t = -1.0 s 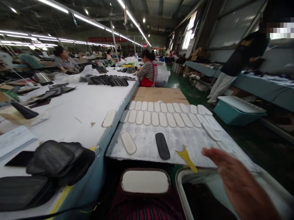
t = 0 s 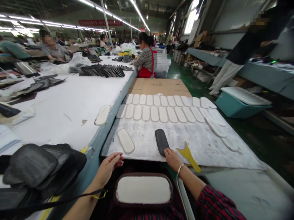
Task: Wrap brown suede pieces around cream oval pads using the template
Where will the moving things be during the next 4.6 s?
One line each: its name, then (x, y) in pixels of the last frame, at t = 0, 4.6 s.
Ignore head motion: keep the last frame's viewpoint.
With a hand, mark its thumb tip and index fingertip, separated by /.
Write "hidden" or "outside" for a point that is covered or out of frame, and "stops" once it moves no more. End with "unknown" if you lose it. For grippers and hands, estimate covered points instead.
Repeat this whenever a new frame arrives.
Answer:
brown suede oval piece with dark backing: (162, 142) (127, 180)
left hand: (120, 156)/(122, 154) (108, 184)/(109, 187)

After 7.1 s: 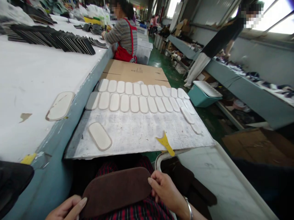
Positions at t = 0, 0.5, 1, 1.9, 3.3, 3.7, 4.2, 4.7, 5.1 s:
brown suede oval piece with dark backing: (117, 191) (117, 191) (116, 192) (119, 192) (122, 188) (120, 191) stops
right hand: (149, 178)/(151, 185) (149, 178)/(151, 186) (148, 179)/(151, 188) (146, 180)/(152, 189) (149, 181)/(151, 185) (148, 185)/(151, 191) (150, 180)/(151, 186) (152, 181)/(154, 186) (151, 183)/(153, 187)

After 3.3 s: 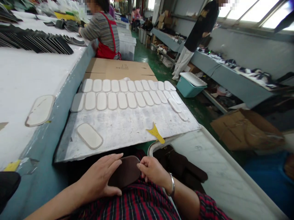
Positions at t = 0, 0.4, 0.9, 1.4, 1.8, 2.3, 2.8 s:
brown suede oval piece with dark backing: (113, 175) (110, 178) (108, 177) (110, 178) (110, 178) (108, 180) (106, 180)
left hand: (117, 192)/(122, 164) (109, 192)/(109, 171) (127, 183)/(128, 168) (131, 183)/(131, 167) (129, 182)/(133, 169) (89, 172)/(86, 163) (68, 198)/(69, 205)
right hand: (138, 165)/(140, 169) (135, 168)/(139, 172) (138, 164)/(140, 169) (140, 165)/(142, 169) (140, 167)/(142, 170) (146, 159)/(146, 155) (86, 215)/(84, 176)

